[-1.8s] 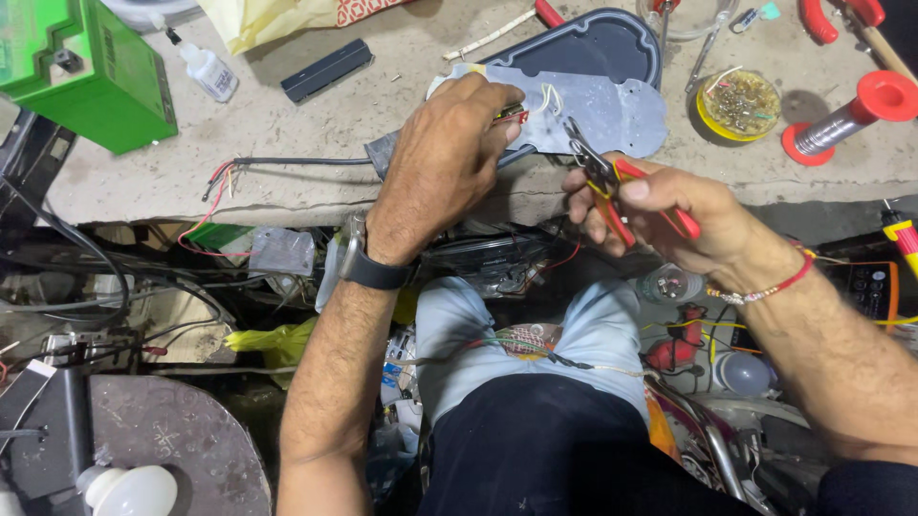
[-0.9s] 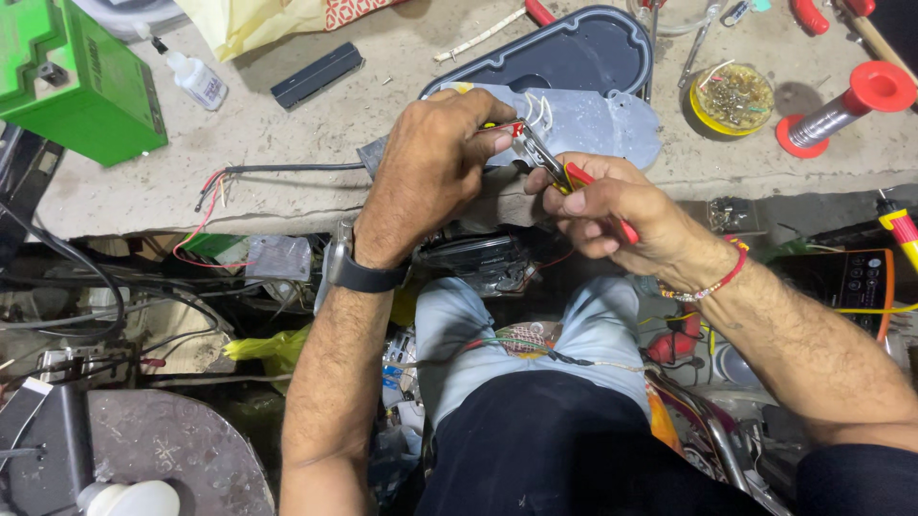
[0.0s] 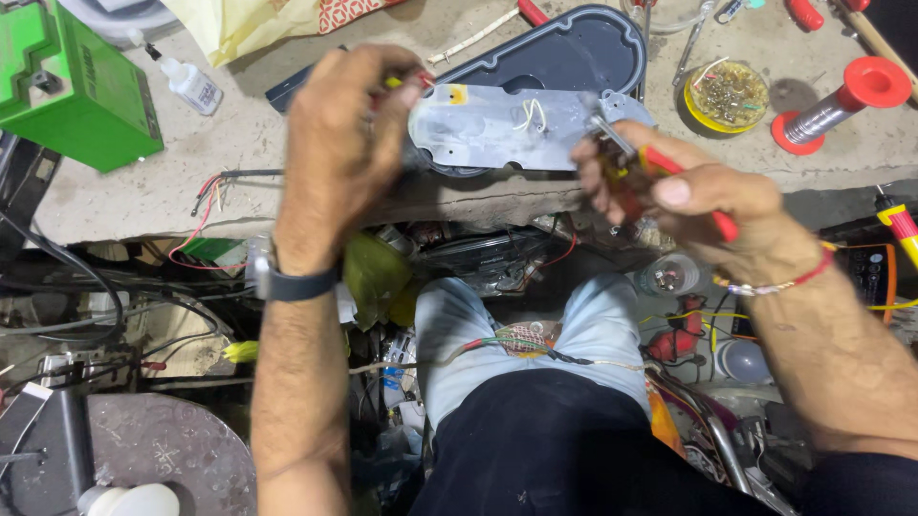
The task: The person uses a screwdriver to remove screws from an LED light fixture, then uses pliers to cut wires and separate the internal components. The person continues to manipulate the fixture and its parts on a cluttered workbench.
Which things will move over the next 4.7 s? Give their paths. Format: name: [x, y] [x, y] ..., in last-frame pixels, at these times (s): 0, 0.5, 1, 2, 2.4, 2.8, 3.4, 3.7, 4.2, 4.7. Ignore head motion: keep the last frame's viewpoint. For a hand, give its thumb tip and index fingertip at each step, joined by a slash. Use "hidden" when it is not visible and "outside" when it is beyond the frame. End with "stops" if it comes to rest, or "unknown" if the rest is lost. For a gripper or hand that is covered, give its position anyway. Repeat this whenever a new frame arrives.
red and yellow cutting pliers: [641, 172] outside [730, 42] stops
white oblong LED board with metal back: [528, 129] [528, 129] [460, 153] [693, 71] [736, 65] [537, 116] [510, 167] [534, 166] [616, 126] [519, 161]
dark grey lamp housing with cable: [531, 69] [531, 69] [531, 69] [475, 91] [477, 86] [462, 59] [489, 69] stops
small red driver circuit board: [404, 82] [303, 80] [320, 103] hidden hidden hidden [303, 122] stops
left hand: [405, 96]/[404, 76] [302, 97]/[289, 62] [321, 110]/[309, 75] [382, 176]/[355, 92] [387, 167]/[353, 87] [386, 103]/[340, 28] [513, 228]/[483, 144] [520, 225]/[502, 118] [529, 222]/[517, 101] [524, 233]/[508, 124]
right hand: [654, 196]/[590, 152] [624, 5]/outside [566, 200]/[559, 75] [684, 155]/[767, 70] [707, 154]/[734, 152] [644, 162]/[662, 101] [589, 208]/[591, 191] [568, 236]/[576, 198] outside/[889, 254] outside

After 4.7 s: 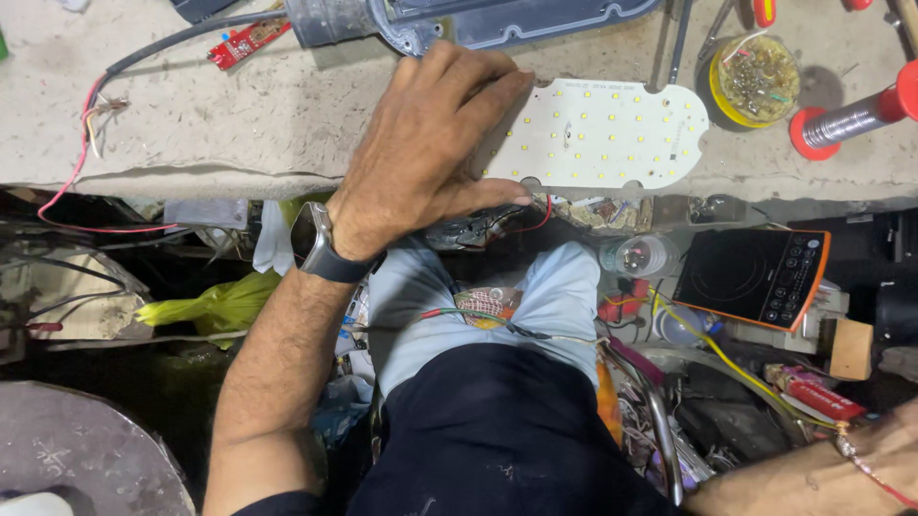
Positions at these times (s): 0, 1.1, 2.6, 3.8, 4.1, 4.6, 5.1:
white oblong LED board with metal back: [591, 135] [580, 136] [584, 129] [590, 126] [614, 93] [580, 29] [600, 69]
yellow and red soldering iron: hidden [796, 215] [810, 219] outside [889, 252] outside [886, 207]
left hand: [519, 205]/[518, 73] [534, 214]/[523, 79] [534, 216]/[509, 28] [534, 186]/[530, 11] [505, 164]/[483, 28] [484, 128]/[463, 26] [495, 142]/[451, 4]
right hand: outside/[911, 283] [767, 192]/[772, 197] [780, 193]/[774, 208] outside outside/[878, 255] outside [712, 190]/[698, 194]

